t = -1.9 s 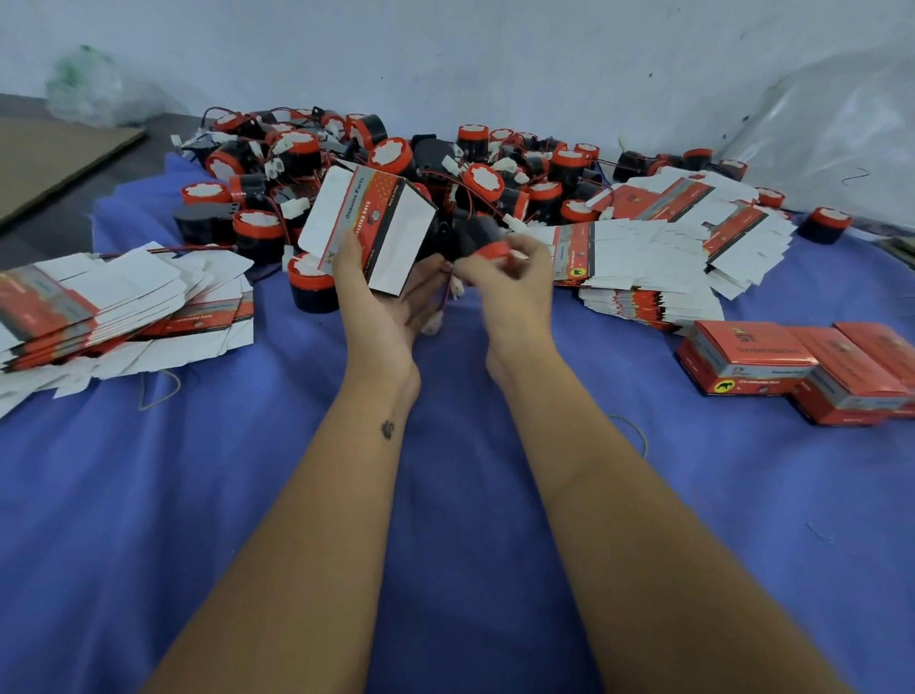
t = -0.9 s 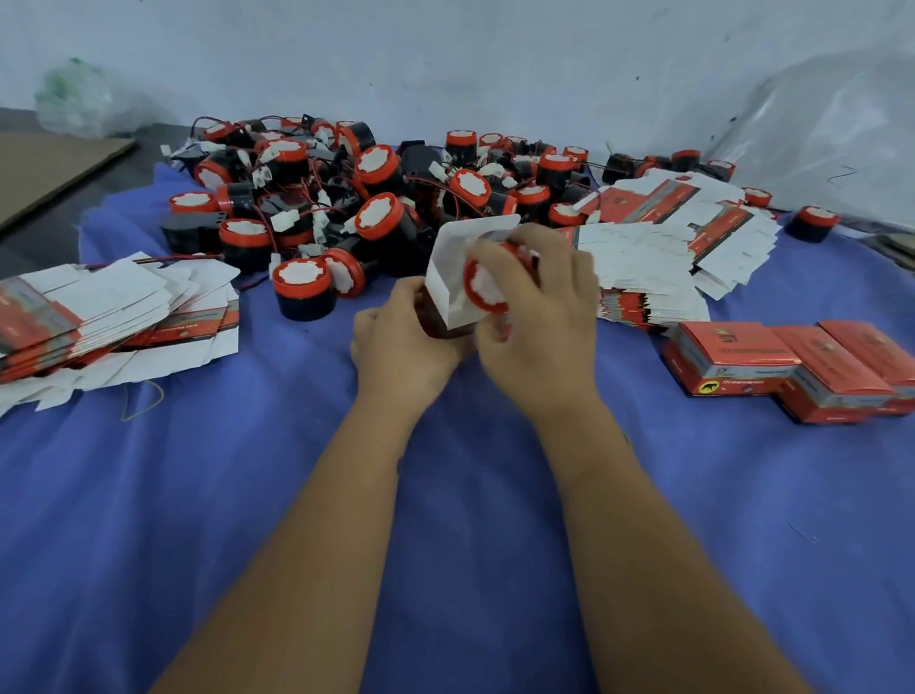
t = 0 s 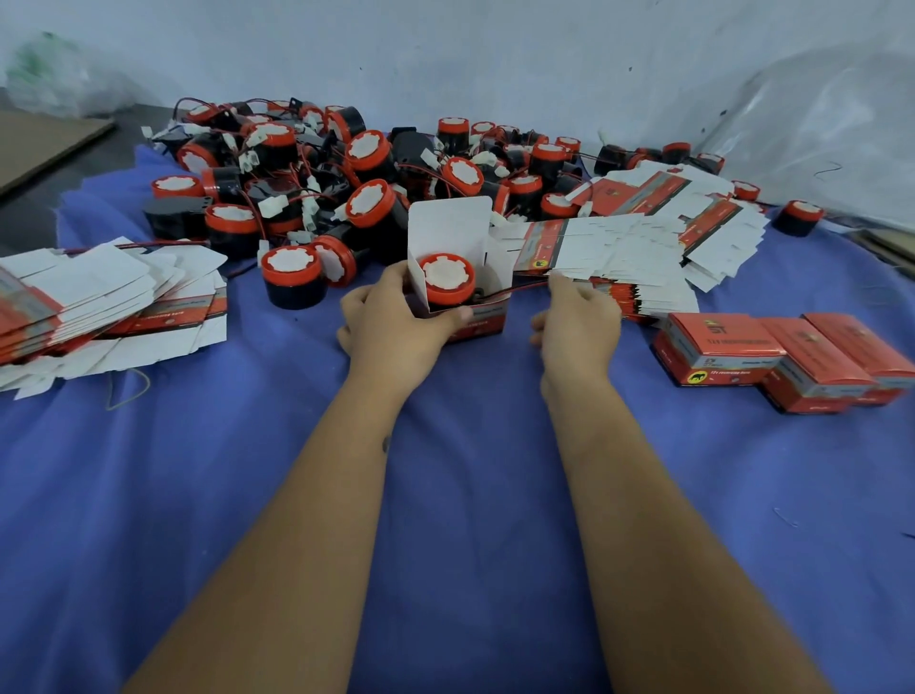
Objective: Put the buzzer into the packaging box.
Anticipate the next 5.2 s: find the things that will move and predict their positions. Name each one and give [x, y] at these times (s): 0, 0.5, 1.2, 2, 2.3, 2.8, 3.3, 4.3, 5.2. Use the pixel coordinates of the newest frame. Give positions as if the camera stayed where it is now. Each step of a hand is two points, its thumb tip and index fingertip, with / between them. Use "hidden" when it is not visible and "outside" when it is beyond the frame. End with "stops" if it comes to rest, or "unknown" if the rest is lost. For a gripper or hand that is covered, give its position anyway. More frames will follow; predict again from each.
red and white packaging box: [463, 298] [480, 319] [489, 338] [480, 324] [476, 323] [470, 323] [467, 325] [468, 321] [462, 318]
red and black wired buzzer: [448, 279] [462, 294] [474, 308] [457, 306] [454, 304] [451, 303] [461, 308] [462, 307] hidden
left hand: [468, 302]/[419, 260] [486, 331]/[447, 274] [490, 352]/[474, 293] [468, 291]/[466, 288] [459, 293]/[461, 276] [460, 287]/[450, 279] [446, 273]/[418, 222] [415, 280]/[440, 278] [422, 281]/[442, 269]
right hand: [559, 279]/[559, 309] [572, 294]/[576, 295] [542, 251]/[541, 239] [494, 259]/[483, 250] [506, 282]/[496, 242] [509, 298]/[490, 256] [490, 314]/[459, 304] [479, 288]/[468, 276] [516, 296]/[487, 286]

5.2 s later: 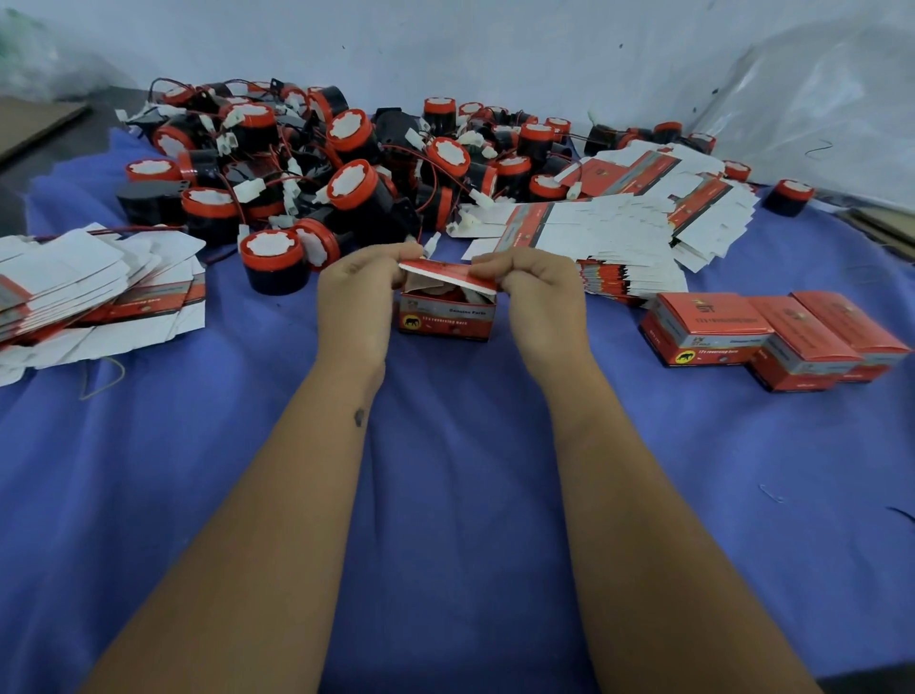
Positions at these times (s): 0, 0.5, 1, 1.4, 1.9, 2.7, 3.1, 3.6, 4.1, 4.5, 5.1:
red and white packaging box: [448, 301] [453, 286] [449, 288] [455, 287] [458, 279] [454, 282] [455, 281] [425, 267] [455, 289] [455, 295] [460, 299]
left hand: [406, 263]/[426, 251] [445, 287]/[439, 244] [416, 268]/[423, 242] [438, 287]/[444, 249] [444, 293]/[459, 281] [397, 296]/[430, 230] [422, 301]/[455, 246] [371, 262]/[387, 226] [451, 303]/[436, 245] [459, 308]/[422, 239] [457, 318]/[451, 258]
right hand: [503, 278]/[473, 268] [456, 281]/[456, 249] [472, 272]/[467, 256] [480, 283]/[469, 272] [472, 285]/[480, 297] [511, 311]/[469, 248] [501, 293]/[461, 266] [456, 294]/[472, 214] [469, 296]/[463, 260] [449, 302]/[464, 257] [447, 295]/[455, 263]

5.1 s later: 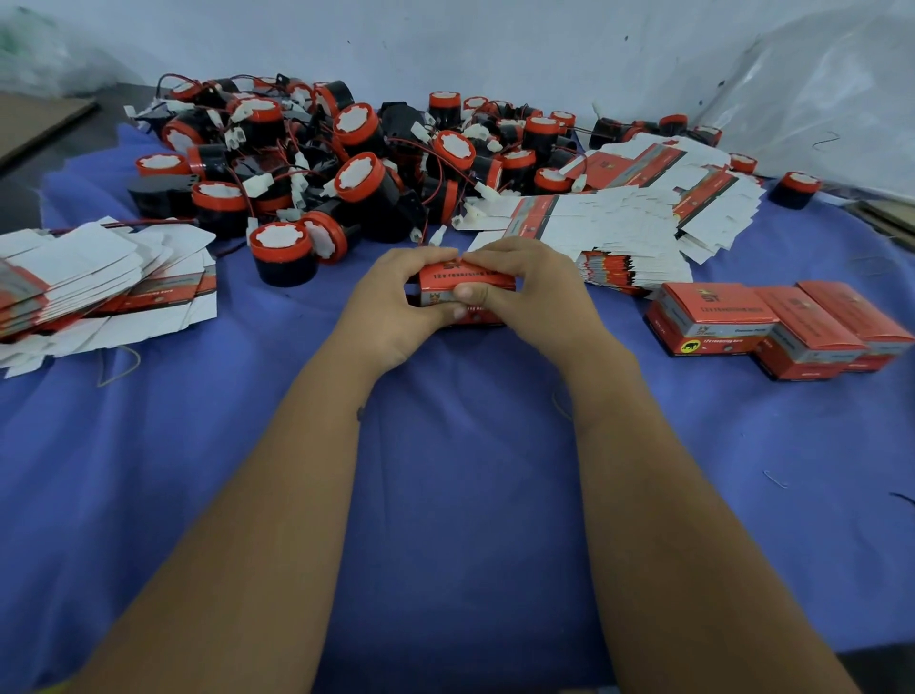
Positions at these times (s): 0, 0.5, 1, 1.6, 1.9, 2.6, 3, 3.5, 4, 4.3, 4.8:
red and white packaging box: [466, 291] [474, 295] [463, 294] [465, 295] [462, 296] [461, 299] [464, 298] [462, 296] [474, 291] [474, 276] [736, 305]
closed red packaging box: [712, 319] [712, 319] [712, 319] [712, 319] [712, 319] [712, 319] [712, 319] [712, 319] [712, 319] [712, 319] [838, 317]
closed red packaging box: [805, 332] [805, 332] [805, 332] [805, 332] [805, 332] [805, 332] [805, 332] [805, 332] [805, 332] [805, 332] outside
closed red packaging box: [861, 322] [861, 322] [861, 322] [861, 322] [861, 322] [861, 322] [861, 322] [861, 322] [861, 322] [861, 322] outside
left hand: [463, 309]/[457, 249] [467, 319]/[459, 235] [464, 256]/[452, 222] [462, 277]/[451, 226] [462, 270]/[453, 227] [412, 274]/[444, 250] [448, 282]/[451, 244] [442, 282]/[444, 256] [446, 308]/[451, 267] [452, 293]/[479, 271] [436, 291]/[474, 279]
right hand: [453, 286]/[460, 255] [482, 228]/[487, 265] [481, 260]/[463, 256] [494, 254]/[472, 251] [487, 273]/[484, 284] [500, 281]/[466, 249] [480, 284]/[466, 256] [484, 280]/[479, 267] [518, 283]/[489, 265] [490, 277]/[494, 286] [694, 313]/[688, 297]

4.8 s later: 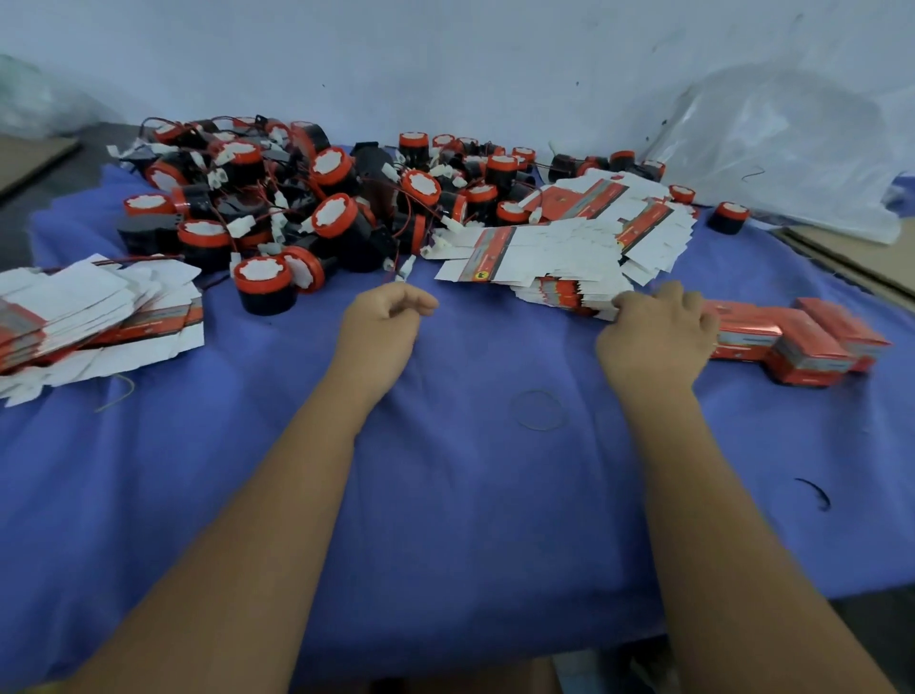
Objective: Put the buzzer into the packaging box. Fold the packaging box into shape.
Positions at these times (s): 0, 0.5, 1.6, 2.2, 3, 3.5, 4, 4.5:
red and white packaging box: [21, 315] [21, 315] [432, 299] [416, 287] [433, 287] [401, 287] [415, 293] [411, 294]
closed red packaging box: [805, 348] hidden [743, 346] stops
left hand: [404, 316]/[437, 304] [293, 290]/[190, 209] [445, 344]/[434, 318] [393, 277]/[388, 250] [439, 317]/[400, 234] [402, 250]/[383, 231] [394, 267]/[407, 231] [387, 273]/[402, 228]
right hand: [630, 330]/[627, 315] [376, 306]/[382, 268] [455, 318]/[443, 282] [442, 287]/[451, 306] [486, 270]/[478, 297] [415, 262]/[416, 245] [427, 294]/[424, 264] [423, 293]/[420, 248]

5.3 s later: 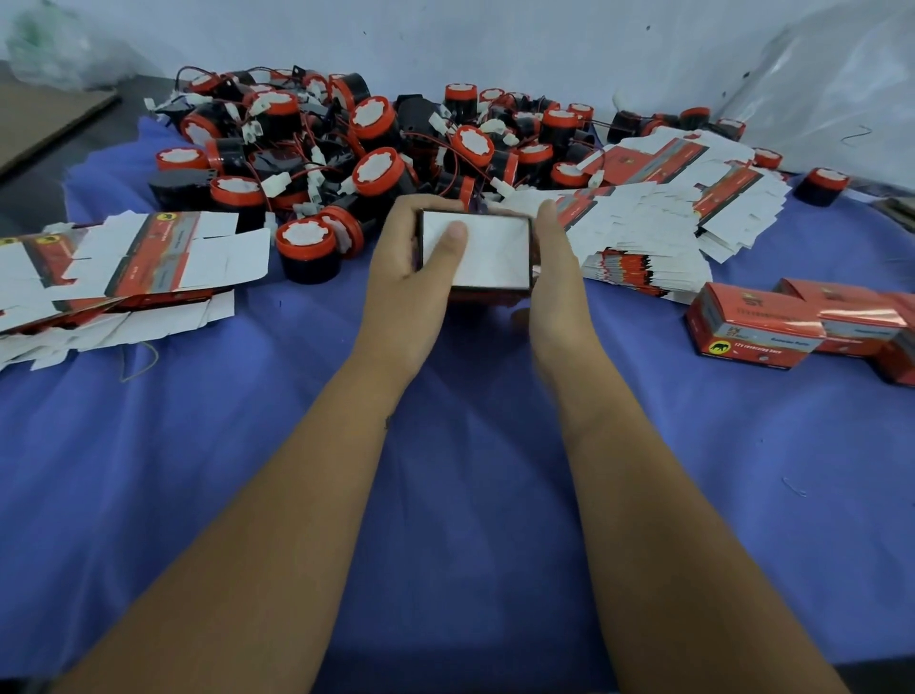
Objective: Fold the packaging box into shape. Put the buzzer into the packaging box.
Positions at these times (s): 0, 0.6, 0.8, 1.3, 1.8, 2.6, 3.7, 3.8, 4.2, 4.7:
red and white packaging box: [476, 256] [351, 188] [358, 196] [347, 198] [417, 195] [449, 217] [424, 201] [436, 207] [440, 203] [466, 270]
red and black wired buzzer: [452, 193] [452, 193] [452, 193] [471, 221] [489, 259] [494, 267] [478, 253] [477, 261] [522, 262] [473, 239]
left hand: [456, 224]/[461, 209] [375, 205]/[323, 210] [360, 199]/[330, 209] [329, 201]/[360, 214] [408, 202]/[386, 193] [449, 215]/[431, 213] [413, 206]/[436, 207] [418, 209]/[448, 211] [437, 208]/[443, 215] [509, 297]/[456, 248]
right hand: [533, 205]/[488, 228] [449, 276]/[465, 202] [408, 316]/[404, 248] [498, 224]/[504, 254] [657, 224]/[659, 222] [471, 273]/[498, 207] [451, 284]/[493, 195] [446, 288]/[476, 193] [509, 247]/[545, 231] [470, 215]/[498, 209]

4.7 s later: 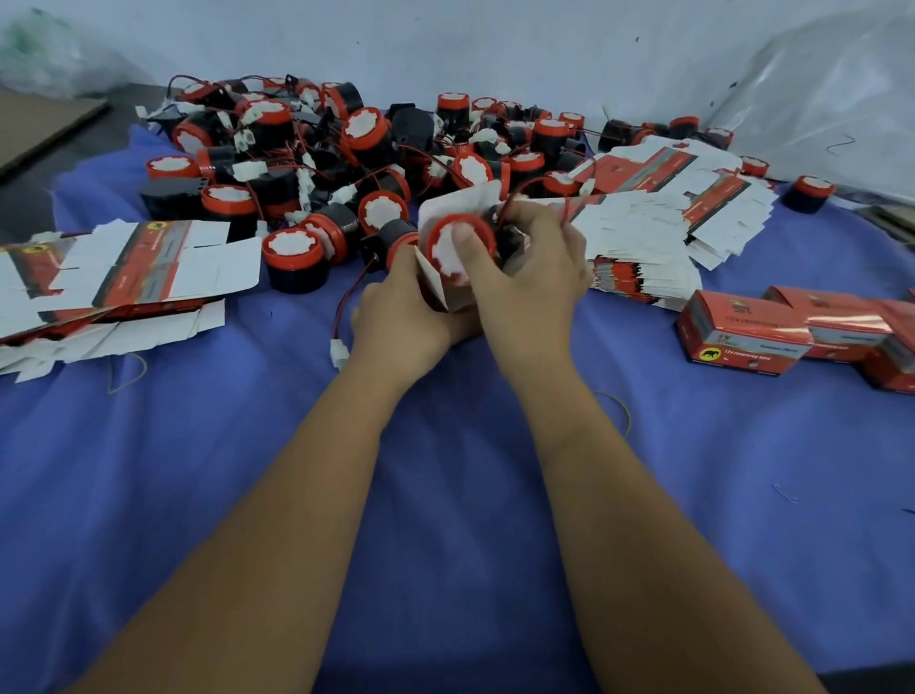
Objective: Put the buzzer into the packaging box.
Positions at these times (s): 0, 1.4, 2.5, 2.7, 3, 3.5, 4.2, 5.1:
red and white packaging box: [457, 279] [462, 300] [453, 299] [453, 301] [442, 301] [444, 300] [447, 295] [452, 288]
red and black wired buzzer: [465, 248] [444, 287] [427, 279] [428, 281] [425, 285] hidden hidden hidden
left hand: [501, 306]/[448, 257] [442, 272]/[441, 238] [462, 260]/[428, 229] [466, 265]/[426, 231] [400, 244]/[454, 238] [415, 278]/[425, 255] [430, 277]/[439, 250] [424, 299]/[429, 274]
right hand: [461, 224]/[489, 218] [475, 253]/[478, 261] [475, 285]/[476, 271] [508, 256]/[499, 234] [473, 264]/[477, 247] [499, 286]/[461, 263] [460, 278]/[462, 262] [495, 296]/[471, 289]

